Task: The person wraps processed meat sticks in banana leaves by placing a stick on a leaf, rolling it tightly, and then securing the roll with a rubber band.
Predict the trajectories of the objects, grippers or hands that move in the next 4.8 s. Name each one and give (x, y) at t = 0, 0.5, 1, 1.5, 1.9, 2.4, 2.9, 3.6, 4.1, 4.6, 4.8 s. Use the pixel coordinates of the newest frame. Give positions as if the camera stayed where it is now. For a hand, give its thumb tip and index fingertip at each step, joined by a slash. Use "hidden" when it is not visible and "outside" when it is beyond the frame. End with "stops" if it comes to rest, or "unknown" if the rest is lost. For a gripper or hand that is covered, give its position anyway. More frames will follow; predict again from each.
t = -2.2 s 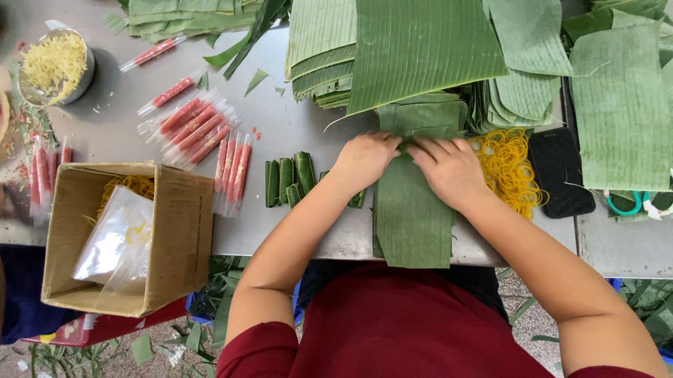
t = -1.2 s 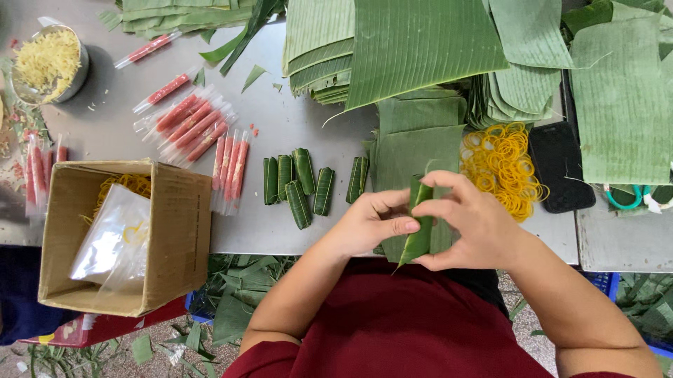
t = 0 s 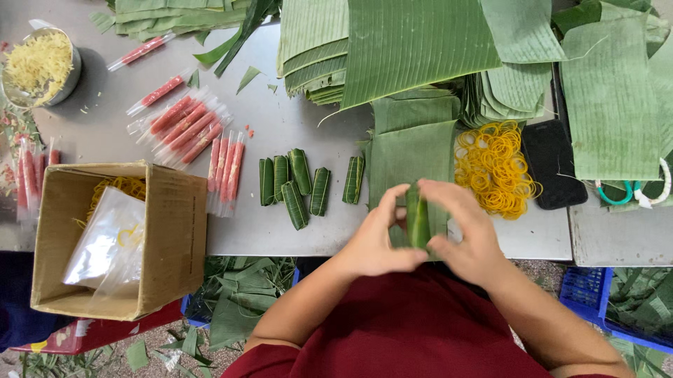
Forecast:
rolled banana leaf parcel: (417, 217) (437, 244) (430, 234) (441, 206) (416, 215) (386, 205) (395, 190) (335, 228) (308, 176) (302, 158) (305, 161)
large banana leaf: (416, 44) (416, 44) (416, 44) (416, 44) (416, 44) (416, 44) (416, 44) (416, 44) (375, 4) outside (372, 38)
yellow rubber band: hidden hidden hidden (456, 185) (427, 212) (399, 209) (394, 190) (336, 228) hidden hidden hidden
left hand: (421, 258)/(423, 203) (422, 263)/(444, 218) (434, 259)/(424, 203) (439, 243)/(431, 169) (417, 252)/(404, 182) (373, 224)/(391, 172) (413, 215)/(381, 155) (341, 264)/(333, 189) (327, 212)/(292, 171) (332, 174)/(316, 159) (320, 148)/(322, 114)
right hand: (430, 233)/(426, 208) (453, 230)/(443, 221) (466, 167)/(463, 161) (466, 186)/(466, 182) (438, 223)/(430, 225) (401, 251)/(408, 241) (421, 196)/(399, 168) (389, 155)/(387, 152) (364, 20)/(397, 1) outside (474, 83)/(464, 56)

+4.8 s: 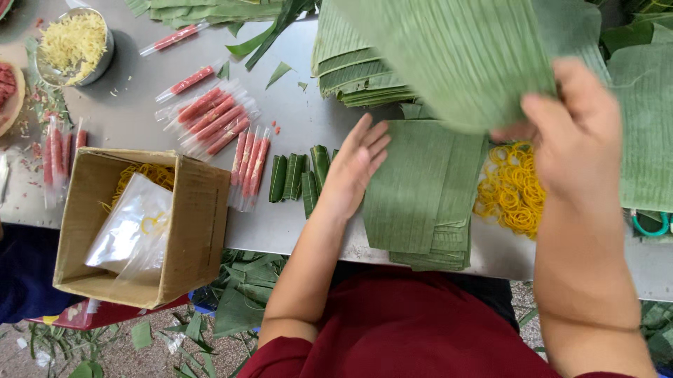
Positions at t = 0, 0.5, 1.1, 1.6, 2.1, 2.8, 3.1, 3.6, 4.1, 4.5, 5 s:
large banana leaf: (457, 53) (422, 122) (411, 153) (495, 151) (388, 184) (620, 80) (605, 111) stops
torn banana leaf strip: hidden hidden hidden (229, 136) (362, 117) (372, 190) (380, 192) (423, 264) (419, 261) (440, 181) (436, 189)
plastic-wrapped meat stick: (246, 161) (246, 161) (246, 161) (246, 161) (246, 161) (246, 161) (246, 161) (246, 161) (246, 161) (246, 161) (261, 143)
left hand: (364, 153)/(366, 119) (374, 161)/(386, 159) (392, 178)/(406, 170) (270, 155)/(281, 148) (346, 196)/(403, 184) (378, 221)/(382, 208) (388, 211)/(387, 202) (413, 206)/(440, 211) (426, 255)/(428, 256) (268, 160)/(259, 156) (274, 151)/(264, 145)
right hand: (537, 105)/(530, 76) (481, 191)/(472, 191) (468, 217)/(463, 217) (503, 220)/(490, 225) (435, 247)/(436, 250) (605, 124)/(595, 133) (591, 163)/(614, 149) (454, 272)/(432, 256) (436, 224)/(443, 217) (448, 210)/(432, 195) (417, 234)/(418, 203)

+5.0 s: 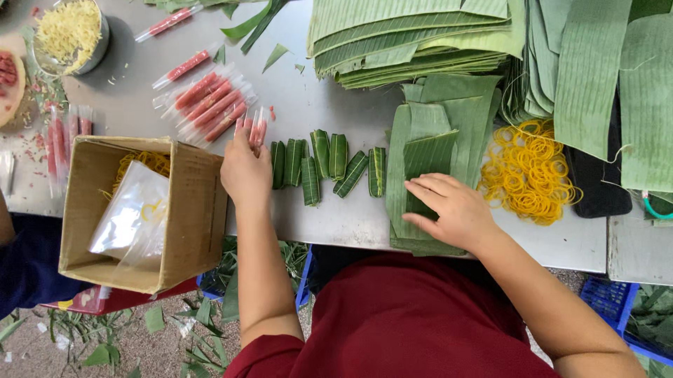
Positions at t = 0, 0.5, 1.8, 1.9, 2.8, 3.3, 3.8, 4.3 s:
torn banana leaf strip: (428, 170) (426, 168) (436, 152) (438, 151) (438, 197) (439, 195) hidden hidden
plastic-wrapped meat stick: (247, 131) (422, 188) hidden hidden hidden hidden hidden hidden
rectangular banana leaf wrapper: (405, 189) (405, 189) (405, 189) (405, 189) (449, 225) (452, 175) (448, 173) (447, 154)
left hand: (262, 139)/(252, 133) (389, 179)/(405, 178) (423, 174)/(425, 159) (423, 177)/(428, 157) (425, 219)/(428, 209) (433, 207)/(433, 191) (433, 183)/(429, 172) (431, 165)/(431, 147)
right hand: (409, 216)/(409, 186) (455, 186)/(448, 203) (443, 182)/(436, 168) (443, 180)/(438, 164) (446, 225)/(445, 196) (444, 214)/(443, 194) (445, 195)/(445, 179) (447, 170)/(445, 149)

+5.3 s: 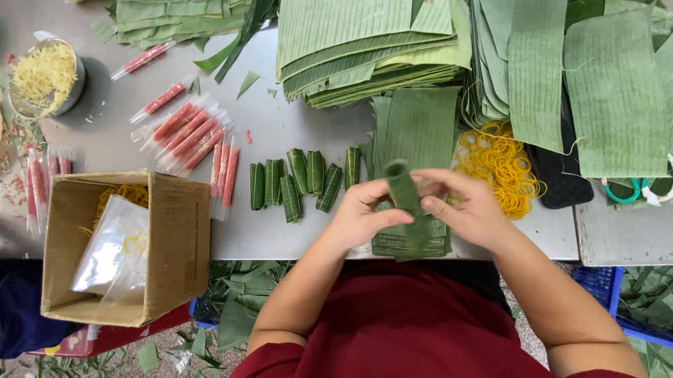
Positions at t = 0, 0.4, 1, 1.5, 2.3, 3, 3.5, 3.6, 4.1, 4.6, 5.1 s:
rectangular banana leaf wrapper: (406, 202) (412, 214) (386, 229) (406, 229) (421, 238) (433, 244) (420, 225) (417, 221) (392, 206) (392, 205) (333, 178)
yellow rubber band: hidden hidden hidden hidden hidden hidden hidden hidden (417, 215) (394, 208) (375, 209)
left hand: (414, 218)/(418, 192) (407, 234)/(411, 205) (382, 215)/(386, 181) (401, 270)/(392, 181) (403, 238)/(439, 229) (421, 265)/(432, 206) (424, 255)/(410, 191) (419, 254)/(404, 189) (398, 247)/(393, 177) (407, 244)/(388, 175) (354, 199)/(321, 152)
right hand: (421, 204)/(413, 176) (449, 194)/(450, 190) (397, 268)/(392, 207) (417, 261)/(407, 206) (403, 248)/(402, 229) (439, 214)/(431, 210) (456, 168)/(457, 164) (459, 165)/(461, 161) (422, 209)/(421, 209) (420, 248)/(419, 248) (431, 274)/(432, 270)

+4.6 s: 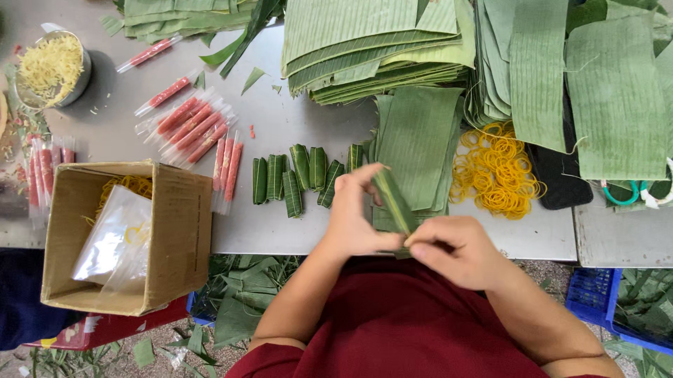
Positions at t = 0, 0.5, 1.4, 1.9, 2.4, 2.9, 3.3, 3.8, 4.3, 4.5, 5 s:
large banana leaf: (537, 73) (537, 73) (537, 73) (532, 66) (411, 161) (89, 220) (355, 255) (403, 272) (409, 289) (443, 247) (416, 199)
rectangular banana leaf wrapper: (395, 204) (338, 176) (398, 241) (292, 186) stops
rectangular banana leaf wrapper: (417, 147) (417, 147) (417, 147) (417, 147) (417, 147) (417, 147) (417, 147) (417, 147) (415, 162) (423, 181) (430, 155)
stack of small banana leaf pieces: (417, 176) (417, 176) (417, 176) (417, 176) (417, 176) (417, 176) (417, 176) (417, 176) (412, 188) (416, 196) (423, 202)
yellow rubber band: (397, 207) (379, 207) (412, 247) (292, 186) stops
left hand: (410, 243)/(392, 175) (359, 197)/(327, 150) (402, 288)/(414, 204) (314, 209)/(275, 161) (388, 184)/(395, 175) (138, 212)/(134, 201) (340, 198)/(369, 203) (424, 252)/(422, 246) (431, 141)/(426, 90) (423, 175)/(417, 120) (251, 144)/(252, 133)
right hand: (423, 247)/(422, 247) (433, 272)/(434, 268) (428, 218)/(412, 224) (506, 139)/(520, 117) (399, 277)/(392, 274) (344, 296)/(331, 251) (383, 274)/(356, 249) (423, 241)/(427, 230) (432, 263)/(428, 268) (496, 205)/(488, 200) (401, 244)/(392, 230)

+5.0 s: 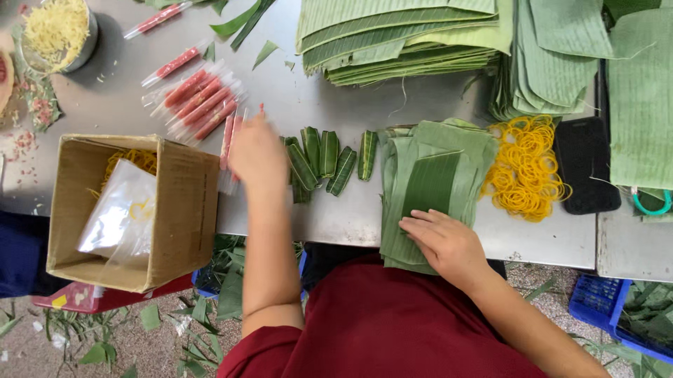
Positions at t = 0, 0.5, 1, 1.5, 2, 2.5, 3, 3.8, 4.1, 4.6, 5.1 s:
large banana leaf: (429, 191) (431, 191) (429, 191) (436, 194) (440, 186) (436, 180) (432, 183) (446, 215) (432, 207) hidden hidden
plastic-wrapped meat stick: (227, 142) (236, 125) (416, 212) (427, 223) (438, 213) hidden hidden hidden hidden hidden hidden
rectangular banana leaf wrapper: (442, 147) (442, 147) (442, 147) (442, 147) (442, 147) (442, 147) (438, 221) (448, 188) (433, 183) (432, 180) (423, 181)
left hand: (262, 126)/(263, 114) (256, 142)/(244, 142) (381, 200)/(399, 204) (416, 244)/(413, 219) (428, 231)/(430, 217) (421, 208)/(423, 198) (404, 264)/(414, 242) (439, 218)/(438, 207) (423, 230)/(425, 220) (417, 215)/(417, 200) (415, 193)/(412, 175)
right hand: (410, 236)/(402, 221) (407, 246)/(405, 222) (448, 224)/(442, 240) (437, 244)/(435, 227) (441, 232)/(441, 214) (441, 210)/(440, 192) (437, 207)/(436, 188) (446, 229)/(455, 213) (434, 238)/(433, 216) (433, 213)/(429, 194) (435, 195)/(432, 175)

